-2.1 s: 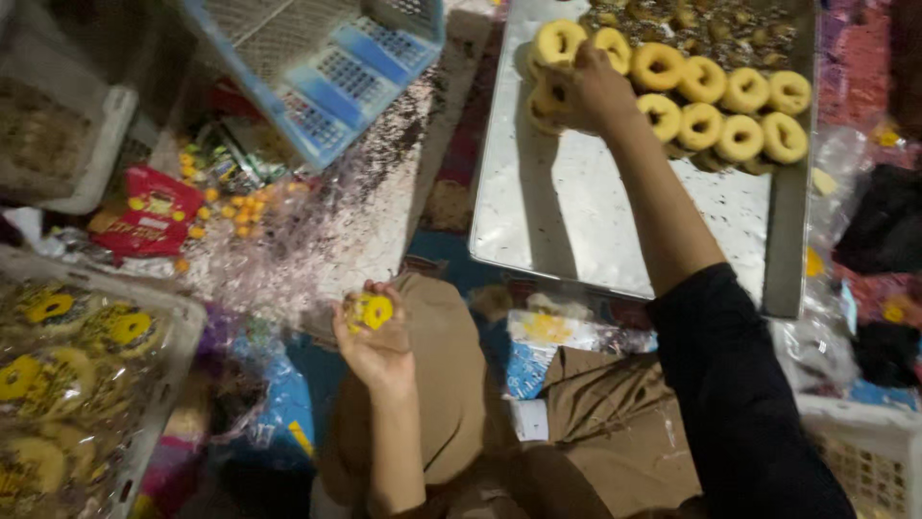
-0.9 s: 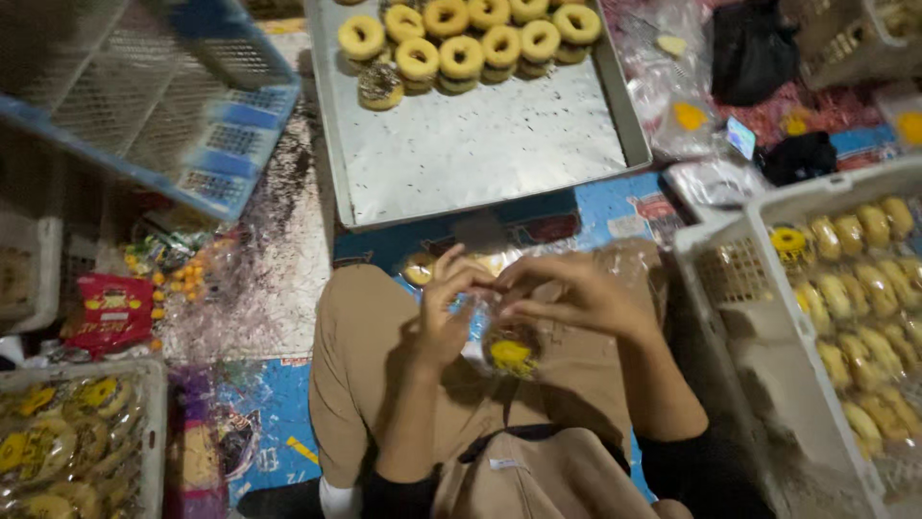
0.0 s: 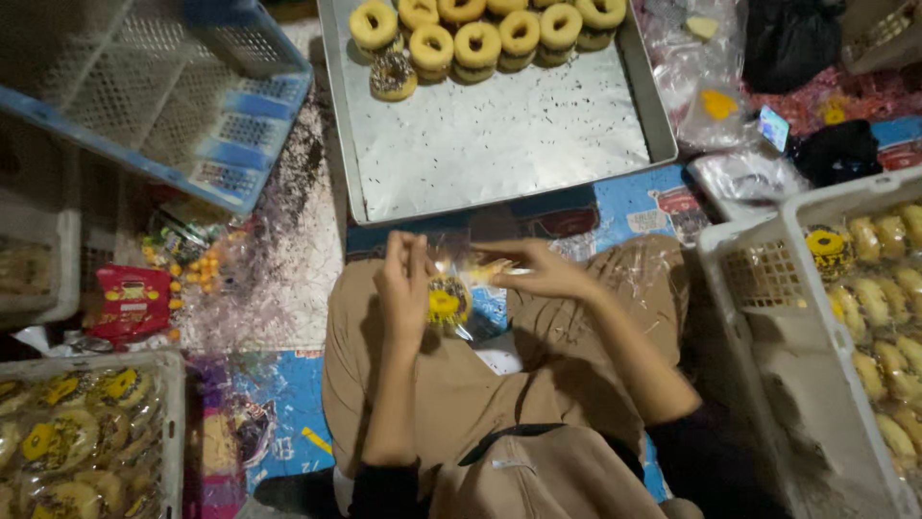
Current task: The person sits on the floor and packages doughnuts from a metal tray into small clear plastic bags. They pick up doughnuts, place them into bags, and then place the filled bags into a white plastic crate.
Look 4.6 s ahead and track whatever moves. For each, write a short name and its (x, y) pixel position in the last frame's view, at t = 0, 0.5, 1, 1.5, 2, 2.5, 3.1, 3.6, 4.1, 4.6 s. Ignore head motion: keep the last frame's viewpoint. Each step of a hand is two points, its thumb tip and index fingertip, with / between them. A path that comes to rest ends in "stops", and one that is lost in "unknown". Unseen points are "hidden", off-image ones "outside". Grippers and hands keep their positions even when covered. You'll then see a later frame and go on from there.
chocolate sprinkle doughnut: (448, 300) (418, 296) (428, 261) stops
chocolate sprinkle doughnut: (431, 46) (431, 46) (431, 46) (431, 46) (420, 36) (421, 241) (499, 354) (478, 323) (426, 293) (426, 274)
clear bag with yellow logo: (447, 297) (415, 296) (428, 261) stops
clear bag with yellow logo: hidden (484, 259) (475, 249) (403, 210) (342, 228) (410, 240) (496, 348) (478, 316) (426, 286) (426, 274)
left hand: (423, 239)/(423, 248) (399, 292)/(387, 303) (472, 248)/(449, 239) (360, 210)/(371, 193) (309, 231)/(331, 219) (357, 239)/(378, 213) (465, 284)/(469, 265) (491, 325)/(478, 314) (400, 242)/(398, 248) (414, 274)/(403, 281)
right hand: (497, 284)/(485, 246) (471, 270)/(468, 280) (493, 254)/(488, 246) (453, 212)/(468, 193) (405, 63)/(429, 17) (442, 269)/(443, 222) (509, 307)/(489, 272) (508, 332)/(512, 319) (457, 263)/(455, 258) (437, 279)/(452, 289)

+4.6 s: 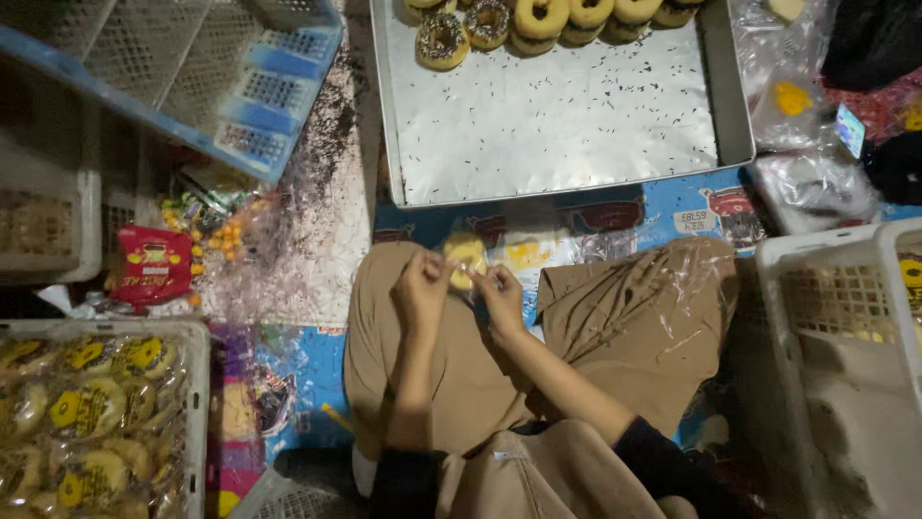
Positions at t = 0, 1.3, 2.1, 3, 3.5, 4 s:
chocolate sprinkle doughnut: (464, 247) outside outside outside outside hidden
chocolate sprinkle doughnut: (464, 268) outside outside outside outside hidden
clear bag with yellow logo: (464, 247) outside outside outside outside hidden
clear bag with yellow logo: (464, 268) outside outside outside outside hidden
left hand: (450, 266)/(437, 271) (639, 421)/(639, 319) (548, 342)/(548, 313) (556, 342)/(555, 317) (584, 344)/(589, 315) (381, 381)/(374, 366)
right hand: (474, 272)/(487, 284) outside outside outside outside (520, 330)/(516, 324)

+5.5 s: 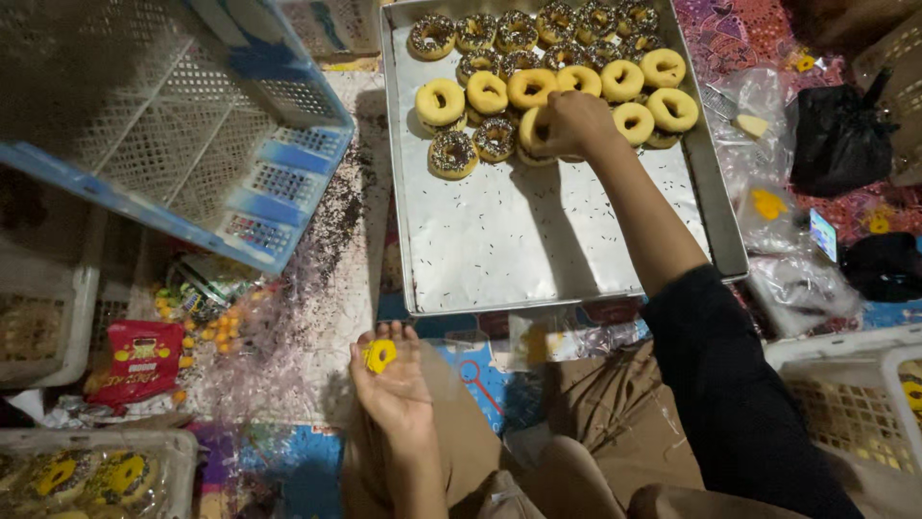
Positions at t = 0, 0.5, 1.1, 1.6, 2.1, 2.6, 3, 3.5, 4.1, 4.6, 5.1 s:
chocolate sprinkle doughnut: (539, 131) (533, 370) (507, 401) outside (555, 511) (442, 409) (476, 339) (483, 346) stops
chocolate sprinkle doughnut: (587, 128) (587, 128) (587, 128) (587, 128) (587, 128) (587, 128) (587, 128) (587, 128) (587, 128) (582, 163) (550, 399)
clear bag with yellow logo: (380, 355) (471, 320) (489, 365) (623, 492) (540, 454) (439, 405) (475, 339) (483, 346) stops
clear bag with yellow logo: hidden hidden hidden hidden hidden (524, 350) (524, 350) (519, 343) (436, 313) (422, 329) (520, 387)
left hand: (349, 348)/(365, 336) (451, 337)/(471, 315) (539, 436)/(524, 344) (623, 501)/(609, 485) outside (430, 411)/(419, 427) (459, 339)/(448, 344) (520, 340)/(505, 325) (400, 301)/(416, 298) (389, 324)/(409, 306) (481, 362)/(509, 338)
right hand: (534, 153)/(543, 124) (543, 406)/(572, 352) (574, 477)/(594, 448) (704, 511)/(702, 490) (607, 419)/(611, 368) (470, 399)/(468, 416) (523, 327)/(526, 300) (532, 344)/(525, 335) (582, 216)/(581, 190) (563, 193)/(619, 111) (580, 443)/(628, 374)

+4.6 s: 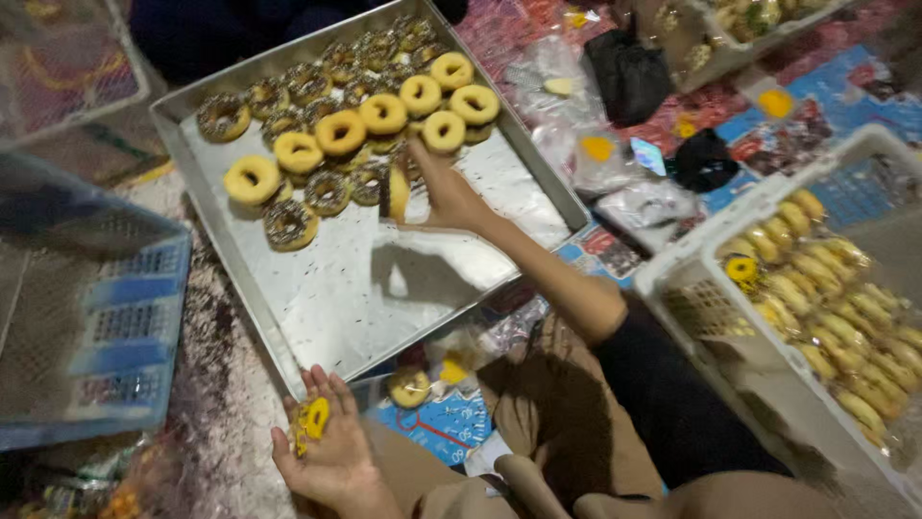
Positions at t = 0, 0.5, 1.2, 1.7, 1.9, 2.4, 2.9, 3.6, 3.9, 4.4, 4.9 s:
chocolate sprinkle doughnut: (395, 192) (456, 427) (449, 431) outside outside outside (384, 447) (404, 388) stops
chocolate sprinkle doughnut: (444, 131) (444, 131) (444, 131) (444, 131) (444, 131) (444, 131) (444, 131) (444, 131) (444, 131) (444, 131) (431, 292)
clear bag with yellow logo: (311, 420) (425, 424) (441, 431) outside (550, 513) outside (384, 447) (404, 388) stops
clear bag with yellow logo: hidden hidden hidden hidden hidden hidden (446, 376) (439, 364) (455, 363) (333, 379) (306, 385)
left hand: (274, 433)/(291, 402) (385, 421)/(402, 383) (427, 441)/(402, 392) (476, 481)/(516, 463) (547, 516)/(540, 512) outside (367, 472)/(363, 482) (391, 396)/(375, 394) (466, 352)/(460, 343) (301, 379)/(307, 371) (282, 403)/(294, 372)
right hand: (392, 225)/(402, 134) (492, 457)/(499, 377) (510, 471)/(516, 392) (551, 495)/(517, 450) (580, 500)/(560, 480) (555, 374)/(529, 344) (413, 433)/(414, 440) (416, 337)/(422, 329) (488, 365)/(473, 360) (429, 220)/(394, 191) (426, 321)/(418, 230)

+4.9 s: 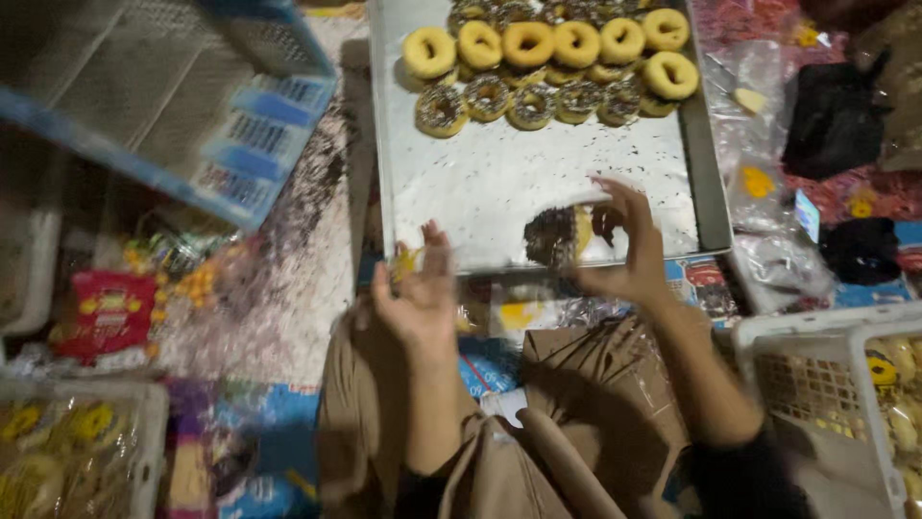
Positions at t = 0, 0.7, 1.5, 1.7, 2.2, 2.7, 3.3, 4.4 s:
chocolate sprinkle doughnut: hidden hidden hidden hidden hidden hidden (424, 404) outside
chocolate sprinkle doughnut: (464, 317) (464, 317) (464, 317) (464, 317) (464, 317) (446, 342) (417, 380) outside
chocolate sprinkle doughnut: (575, 234) (480, 341) (560, 449) (512, 475) (423, 374) (470, 314) (410, 359) outside
clear bag with yellow logo: hidden hidden hidden hidden hidden hidden (424, 404) outside
clear bag with yellow logo: (464, 317) (464, 317) (464, 317) (464, 317) (464, 317) (446, 342) (417, 380) outside
clear bag with yellow logo: (408, 262) (473, 338) (559, 443) (512, 472) (423, 376) (471, 314) (416, 360) outside
left hand: (383, 267)/(402, 246) (511, 364)/(498, 287) (565, 481)/(559, 475) (507, 464)/(506, 453) (401, 377)/(397, 383) (447, 308)/(429, 298) (460, 381)/(449, 365) (525, 365)/(533, 362)
right hand: (556, 257)/(599, 168) (563, 398)/(596, 343) (567, 470)/(571, 468) (584, 368)/(585, 338) (452, 367)/(446, 374) (484, 304)/(502, 294) (424, 424)/(449, 339) outside

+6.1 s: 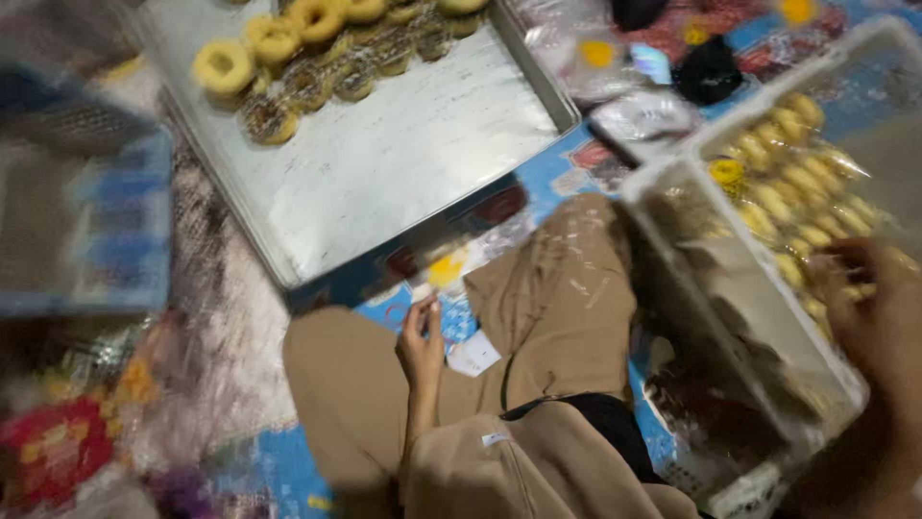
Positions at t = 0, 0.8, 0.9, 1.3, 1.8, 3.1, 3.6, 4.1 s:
chocolate sprinkle doughnut: (461, 3) (461, 3) (461, 3) (461, 3) outside hidden hidden (409, 396)
clear bag with yellow logo: (444, 270) (434, 273) (442, 262) (384, 240) (312, 346) (427, 369) (439, 375) (396, 395)
left hand: (436, 309)/(435, 302) (430, 291)/(407, 279) (458, 263)/(443, 250) (348, 233)/(354, 217) (264, 348)/(274, 323) (392, 359)/(389, 337) (471, 382)/(457, 381) (367, 359)/(365, 357)

